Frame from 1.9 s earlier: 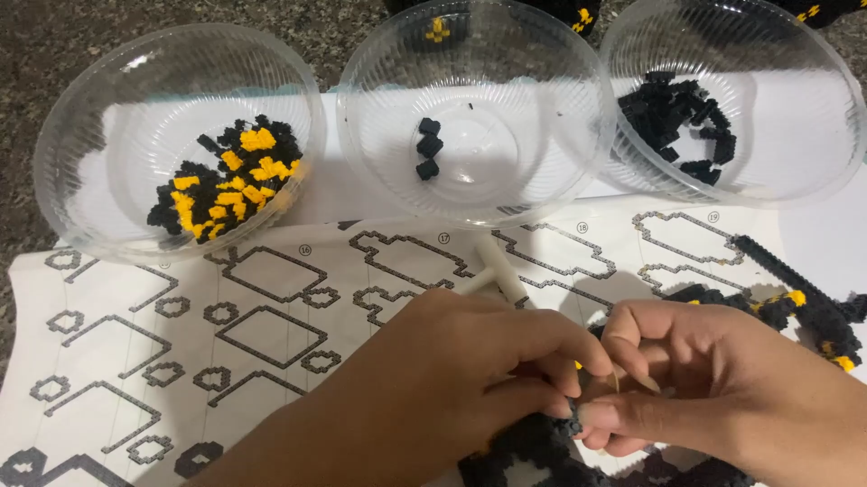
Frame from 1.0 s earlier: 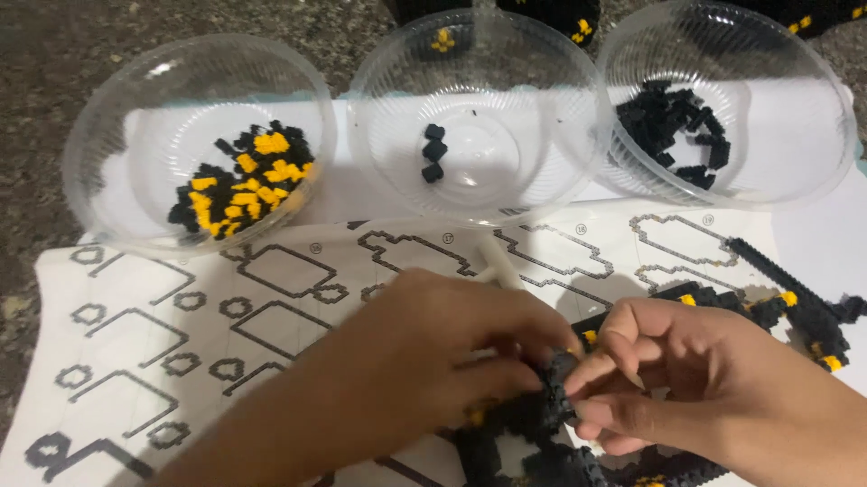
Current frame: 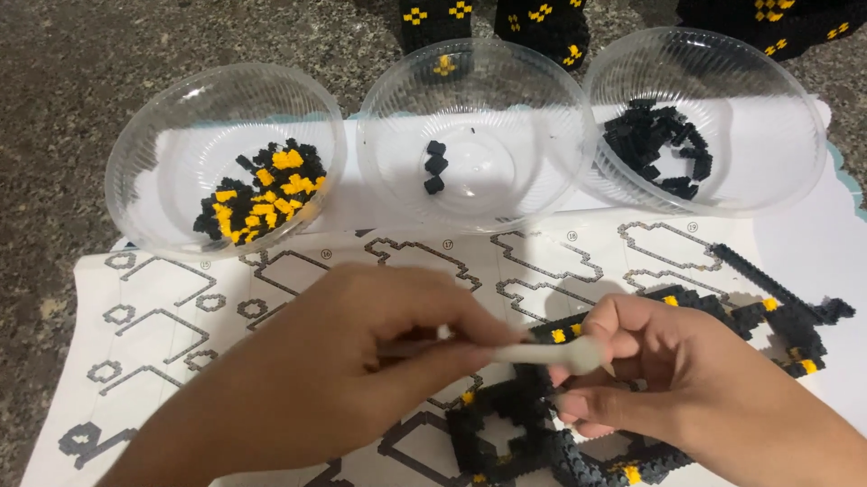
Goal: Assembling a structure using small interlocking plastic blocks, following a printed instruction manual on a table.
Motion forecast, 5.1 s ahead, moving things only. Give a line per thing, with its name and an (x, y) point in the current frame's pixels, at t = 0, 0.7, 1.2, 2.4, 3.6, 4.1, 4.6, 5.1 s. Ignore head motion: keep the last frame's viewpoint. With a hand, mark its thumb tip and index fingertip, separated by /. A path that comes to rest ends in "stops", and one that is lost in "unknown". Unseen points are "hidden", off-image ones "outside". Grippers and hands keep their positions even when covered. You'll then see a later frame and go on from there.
black and yellow block frame: (634, 390) (633, 391) (630, 391) (567, 381) (592, 394) stops
small white plastic mallet: (508, 354) (497, 359) (508, 321) (436, 305) (475, 281) (448, 293) (419, 305) (419, 305)
long black block strip: (753, 276) (753, 276) (753, 276) hidden (758, 273) (839, 232) (688, 266) (700, 272)
zigzag black block piece: (826, 311) (826, 311) (826, 311) hidden (855, 322) (839, 326) (590, 348) (589, 340)
left hand: (494, 352)/(522, 351) (473, 363)/(512, 353) (519, 384)/(526, 327) (449, 347)/(459, 295) (482, 291)/(470, 262) (533, 315)/(521, 291) (612, 464)/(589, 406) (584, 423)/(569, 396)
right hand: (575, 402)/(597, 376) (567, 407)/(601, 377) (564, 400)/(610, 373) (621, 334)/(631, 313) (801, 307)/(788, 279) outside (689, 285)/(670, 279) (701, 290)/(705, 288)

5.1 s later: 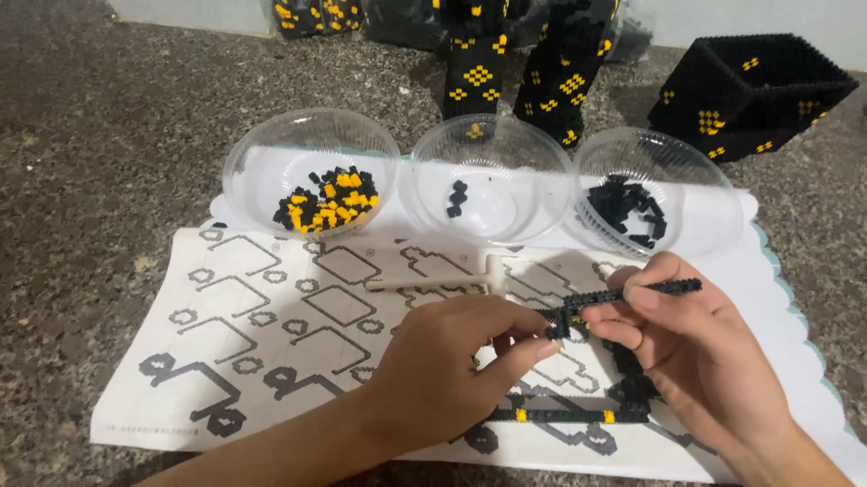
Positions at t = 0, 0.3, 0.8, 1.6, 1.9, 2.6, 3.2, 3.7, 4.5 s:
black and yellow block frame: (558, 368) (558, 368) (558, 368) (558, 368) (558, 368) (558, 368) (558, 368) (558, 368) (538, 400)
long black block strip: (639, 291) (626, 297) (611, 279) (556, 325) (580, 292) (563, 340) (605, 302) (709, 322) (638, 360)
zigzag black block piece: (558, 322) (550, 313) (531, 288) (517, 312) (450, 304) (335, 289) stops
small black block piece: hidden hidden hidden hidden hidden hidden hidden (476, 256) (482, 337)
left hand: (547, 344)/(540, 334) (547, 334)/(533, 332) (529, 310)/(519, 316) (533, 319)/(523, 339) (546, 379)/(561, 361) (547, 347)/(518, 345) (546, 410)/(540, 421) (482, 268)/(484, 265) (488, 351)/(492, 347)
right hand: (633, 293)/(637, 292) (643, 291)/(603, 290) (696, 258)/(621, 272) (573, 344)/(562, 328) (600, 310)/(585, 297) (575, 358)/(556, 339) (622, 321)/(602, 296) (694, 332)/(681, 324) (636, 373)/(605, 358)

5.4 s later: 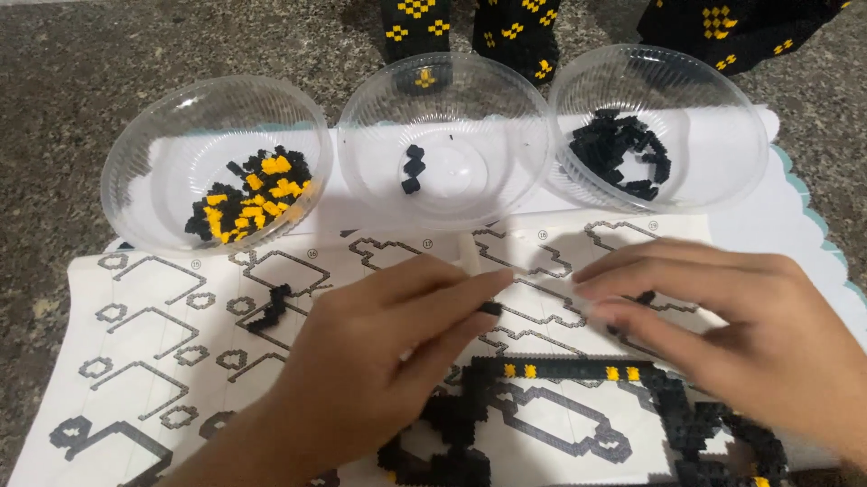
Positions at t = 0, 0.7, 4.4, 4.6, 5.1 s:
black and yellow block frame: (576, 433) (576, 433) (536, 404) stops
long black block strip: (642, 298) hidden (622, 307) stops
small black block piece: (489, 310) (547, 336) (522, 399) (521, 398) (535, 404)
left hand: (484, 323)/(507, 277) (503, 324)/(544, 284) (488, 424)/(498, 360) (484, 423)/(499, 359) (480, 433)/(497, 355)
right hand: (607, 324)/(581, 300) (559, 334)/(549, 344) (529, 410)/(532, 383) (524, 410)/(530, 385) (546, 412)/(554, 384)

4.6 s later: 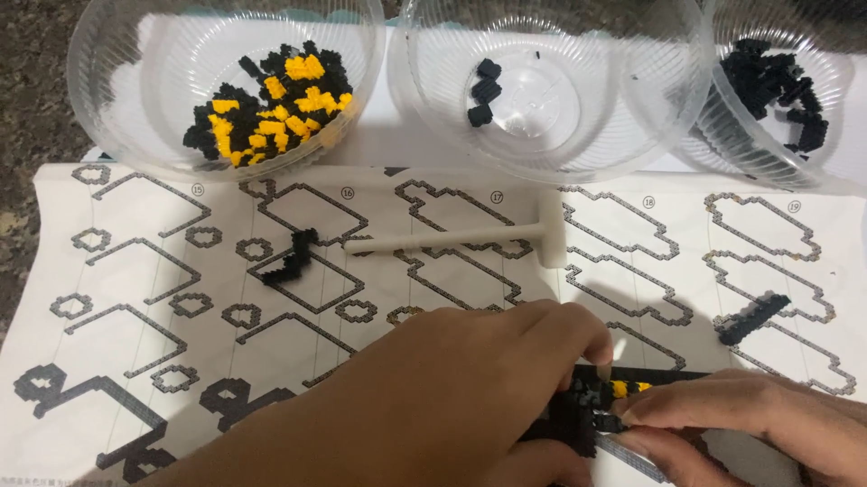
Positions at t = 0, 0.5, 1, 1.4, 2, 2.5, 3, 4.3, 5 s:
black and yellow block frame: (637, 440) (632, 441) (631, 442) (674, 455) (640, 455) (631, 454) (629, 450) (647, 436) (655, 434)
small black block piece: (610, 422) (612, 422) (606, 420) (609, 421) (612, 423) (609, 418) (612, 416) (636, 407) (645, 404)
left hand: (579, 466)/(591, 372) (567, 476)/(587, 365) (566, 477)/(586, 365) outside/(652, 416) (574, 474)/(655, 403) (419, 251)/(482, 226) (420, 251)/(491, 215) (434, 259)/(483, 219) (432, 258)/(487, 216)
right hand: (610, 437)/(627, 410) (624, 432)/(644, 403) (621, 439)/(632, 403) (636, 438)/(652, 408) (628, 441)/(639, 406) (629, 446)/(640, 407) (632, 444)/(638, 409) (665, 425)/(656, 397) (659, 399)/(651, 384)

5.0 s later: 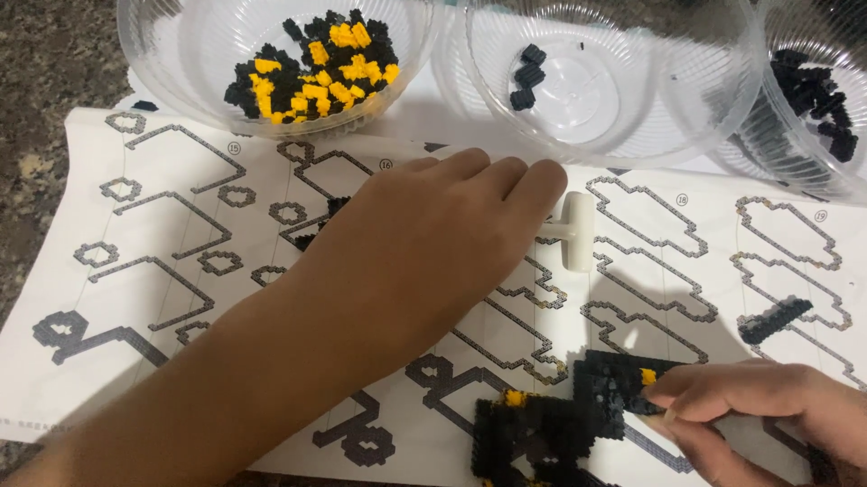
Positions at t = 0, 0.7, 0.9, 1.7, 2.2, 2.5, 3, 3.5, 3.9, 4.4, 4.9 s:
left hand: (468, 236)/(530, 197) (462, 236)/(524, 202) (462, 237)/(523, 201) (454, 243)/(529, 198) (528, 276)/(584, 242) (595, 441)/(638, 406) (618, 392)/(647, 387) (594, 382)/(616, 347) (587, 379)/(608, 355) (578, 379)/(606, 353) (599, 370)/(637, 394)
right hand: (661, 401)/(651, 388) (664, 419)/(668, 407) (660, 418)/(680, 397) (664, 420)/(669, 400) (666, 410)/(659, 417) (656, 413)/(653, 410) (632, 436)/(668, 396) (657, 433)/(684, 415) (650, 432)/(689, 415) (638, 430)/(680, 420) (654, 424)/(682, 421)

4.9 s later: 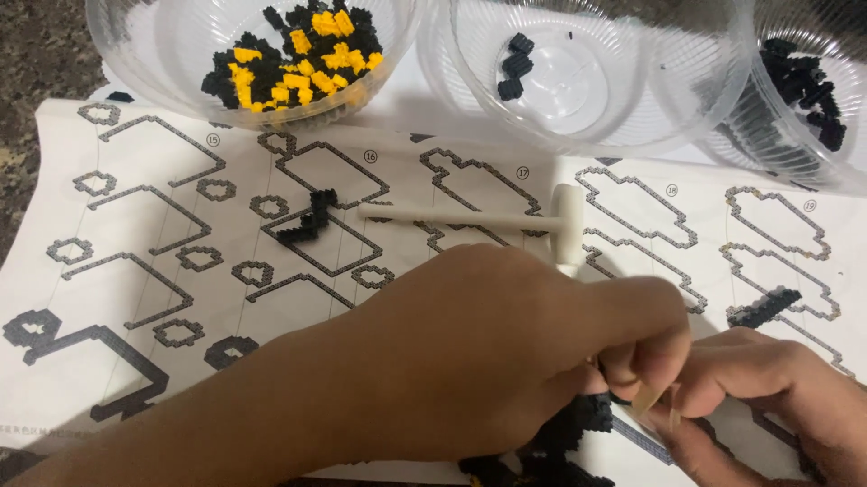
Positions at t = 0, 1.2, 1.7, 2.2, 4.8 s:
black and yellow block frame: (639, 433) (637, 437) (632, 432) (633, 434) (656, 397)
left hand: (594, 361)/(633, 384) (590, 353)/(644, 347) (578, 340)/(630, 332) (578, 359)/(644, 354) (589, 369)/(641, 325)
right hand: (649, 415)/(677, 411) (643, 414)/(681, 411) (652, 418)/(678, 420) (658, 417)/(677, 414) (641, 386)/(671, 423)

